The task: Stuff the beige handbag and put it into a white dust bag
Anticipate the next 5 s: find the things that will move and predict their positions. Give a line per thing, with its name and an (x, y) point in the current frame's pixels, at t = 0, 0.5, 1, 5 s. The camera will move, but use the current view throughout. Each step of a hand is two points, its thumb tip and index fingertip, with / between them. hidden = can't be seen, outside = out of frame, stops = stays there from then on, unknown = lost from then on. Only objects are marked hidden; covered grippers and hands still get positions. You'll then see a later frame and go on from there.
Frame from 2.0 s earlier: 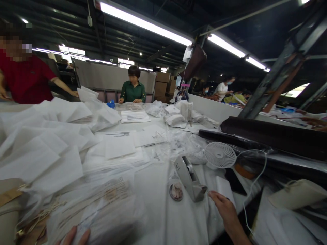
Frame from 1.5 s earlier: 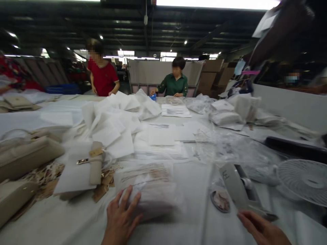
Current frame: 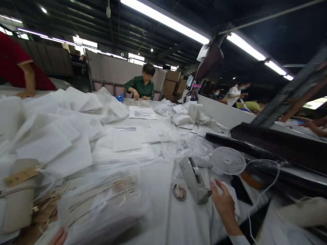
beige handbag with gold hardware: (20, 194) (20, 194) (20, 194) (107, 220)
right hand: (206, 182)/(207, 179) (213, 190)/(210, 192) (194, 194)/(194, 194) (121, 190)/(121, 193)

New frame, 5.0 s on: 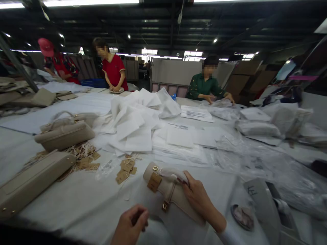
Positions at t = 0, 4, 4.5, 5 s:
beige handbag with gold hardware: (171, 196) (162, 186) (170, 187) (173, 198)
white foam sheet: hidden (133, 130) (170, 210) (153, 208)
left hand: (149, 210)/(147, 215) (131, 133)/(131, 130) (150, 194)/(152, 178) (144, 171)/(145, 173)
right hand: (182, 179)/(180, 181) (181, 182)/(175, 175) (185, 175)/(183, 166) (182, 216)/(180, 199)

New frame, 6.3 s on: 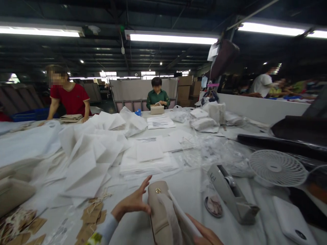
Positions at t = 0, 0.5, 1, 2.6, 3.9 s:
beige handbag with gold hardware: (165, 218) (150, 234) outside hidden hidden
white foam sheet: hidden (167, 216) (152, 240) hidden hidden
left hand: (150, 215)/(152, 177) outside/(143, 207) outside unknown

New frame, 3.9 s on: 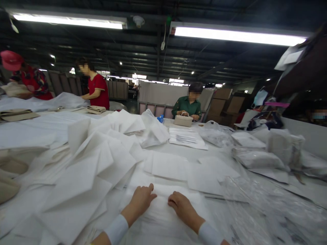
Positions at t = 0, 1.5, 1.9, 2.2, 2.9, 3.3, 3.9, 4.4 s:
white dust bag with printed text: (162, 199) (164, 213) (162, 213) (164, 211) (158, 238) outside outside (162, 243)
left hand: (155, 195)/(153, 190) (131, 186)/(130, 189) (120, 205)/(119, 204) (127, 214)/(123, 208) outside outside outside outside
right hand: (170, 201)/(169, 202) (199, 212)/(198, 215) (204, 227)/(208, 231) (201, 212)/(208, 221) outside outside outside outside

